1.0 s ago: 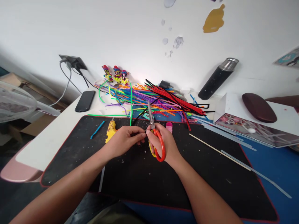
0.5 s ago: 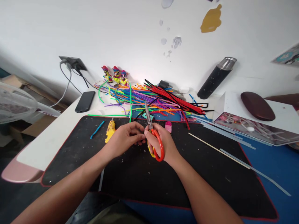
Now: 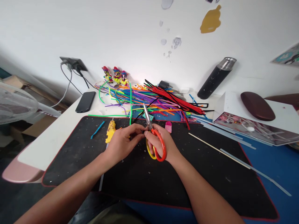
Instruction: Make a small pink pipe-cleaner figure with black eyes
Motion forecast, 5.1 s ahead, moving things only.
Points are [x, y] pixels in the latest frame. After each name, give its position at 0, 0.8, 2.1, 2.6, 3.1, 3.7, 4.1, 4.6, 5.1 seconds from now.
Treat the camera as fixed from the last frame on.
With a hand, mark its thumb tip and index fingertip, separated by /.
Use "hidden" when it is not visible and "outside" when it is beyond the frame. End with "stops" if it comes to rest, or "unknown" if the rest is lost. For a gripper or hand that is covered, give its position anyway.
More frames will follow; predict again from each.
black pipe cleaner: [143, 132] [143, 131] [142, 130] [142, 130] [141, 131] [139, 127] [141, 131] [142, 132] [143, 133]
left hand: [145, 134]/[146, 130] [145, 133]/[141, 130] [142, 128]/[139, 129] [142, 128]/[138, 128] [142, 129]/[138, 131] [137, 125]/[133, 126] [142, 129]/[138, 131] [144, 131]/[141, 131] [146, 133]/[142, 133]
right hand: [141, 132]/[144, 132] [144, 129]/[144, 129] [143, 131]/[145, 131] [141, 132]/[144, 130] [140, 133]/[143, 129] [149, 131]/[143, 127] [140, 135]/[145, 129] stops

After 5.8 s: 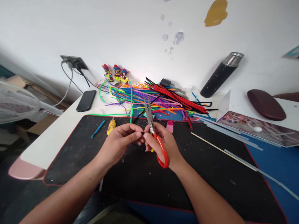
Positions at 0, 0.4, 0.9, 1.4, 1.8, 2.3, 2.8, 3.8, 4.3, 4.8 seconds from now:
left hand: [144, 133]/[143, 132] [145, 133]/[142, 134] [144, 133]/[141, 133] [144, 132]/[142, 134] [143, 133]/[141, 134] [143, 135]/[140, 136] [144, 135]/[141, 135] [139, 126]/[137, 129] [143, 128]/[138, 131] [144, 129]/[140, 133]

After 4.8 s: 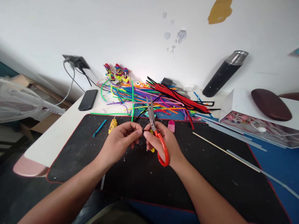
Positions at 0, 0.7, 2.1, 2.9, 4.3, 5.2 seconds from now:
scissors with red and yellow handles: [155, 133] [155, 133] [154, 134] [153, 134] [152, 133] [149, 136]
black pipe cleaner: [143, 131] [144, 132] [143, 134] [142, 133] [134, 100] [140, 106]
left hand: [145, 129]/[142, 132] [145, 129]/[144, 131] [146, 132]/[142, 142] [146, 133]/[139, 139] [127, 99]/[125, 107] [136, 106]/[134, 113]
right hand: [140, 135]/[146, 131] [142, 133]/[147, 133] [141, 136]/[146, 135] [140, 136]/[145, 135] [143, 130]/[141, 133] [141, 133]/[139, 139]

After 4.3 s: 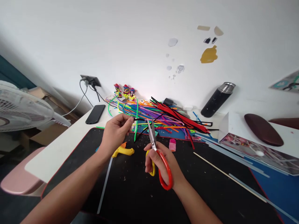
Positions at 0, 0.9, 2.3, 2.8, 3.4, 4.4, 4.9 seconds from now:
scissors with red and yellow handles: [155, 151] [152, 154] [156, 154] [158, 152] [166, 145] [158, 144] [157, 155]
black pipe cleaner: [140, 119] [145, 125] [148, 131] [147, 130] [150, 123] [139, 122] [132, 116]
left hand: [134, 118]/[131, 125] [142, 125]/[140, 131] [147, 134]/[145, 139] [146, 131]/[143, 136] [152, 121]/[145, 128] [138, 121]/[135, 126] [130, 116]/[129, 122]
right hand: [148, 148]/[145, 151] [145, 151]/[142, 156] [146, 149]/[150, 160] [152, 143]/[149, 154] [161, 136]/[155, 143] [154, 139]/[149, 145] [145, 151]/[149, 155]

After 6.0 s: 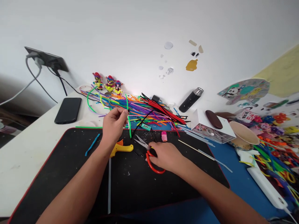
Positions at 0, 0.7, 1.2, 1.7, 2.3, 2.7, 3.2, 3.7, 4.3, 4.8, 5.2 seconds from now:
black pipe cleaner: [128, 111] [133, 114] [135, 115] [137, 117] [138, 118] [147, 126] [147, 125] [147, 125] [144, 122] [142, 119] [143, 122]
pink lighter: [178, 129] [178, 129] hidden hidden [183, 132] [170, 137] [153, 132] [153, 138] [152, 139] [147, 127] [148, 126]
left hand: [128, 110]/[127, 117] [133, 113]/[131, 119] [134, 114]/[133, 120] [137, 116]/[135, 121] [138, 117]/[135, 122] [148, 124]/[144, 130] [150, 123]/[148, 129] [150, 125]/[147, 129] [147, 120]/[143, 126] [143, 117]/[139, 124] [145, 120]/[141, 127]
right hand: [148, 156]/[150, 150] [145, 132]/[147, 129] [152, 125]/[152, 127] [179, 129]/[175, 128] [183, 134]/[184, 133] [171, 134]/[171, 136] [156, 128]/[156, 131] [150, 135]/[148, 138] [152, 128]/[141, 140] [147, 122]/[145, 131] [149, 122]/[147, 130]

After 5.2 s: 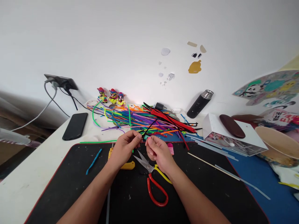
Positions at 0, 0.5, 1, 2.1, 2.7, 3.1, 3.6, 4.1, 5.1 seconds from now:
black pipe cleaner: [143, 137] [147, 141] [149, 142] [148, 141] [145, 137] [144, 138] [145, 140] [147, 142] [148, 143]
pink lighter: [148, 141] [153, 139] [155, 139] [156, 140] [151, 142] [151, 145] [148, 147] stops
left hand: [143, 134]/[140, 141] [148, 140]/[145, 146] [149, 140]/[147, 147] [149, 141]/[145, 145] [146, 136]/[142, 141] [147, 137]/[142, 142] [147, 138]/[143, 143] [150, 141]/[145, 146] [148, 142]/[145, 147]
right hand: [147, 138]/[147, 145] [149, 139]/[151, 145] [150, 139]/[153, 146] [150, 140]/[152, 145] [149, 141]/[147, 147] [147, 145]/[150, 153] [143, 145]/[150, 157] stops

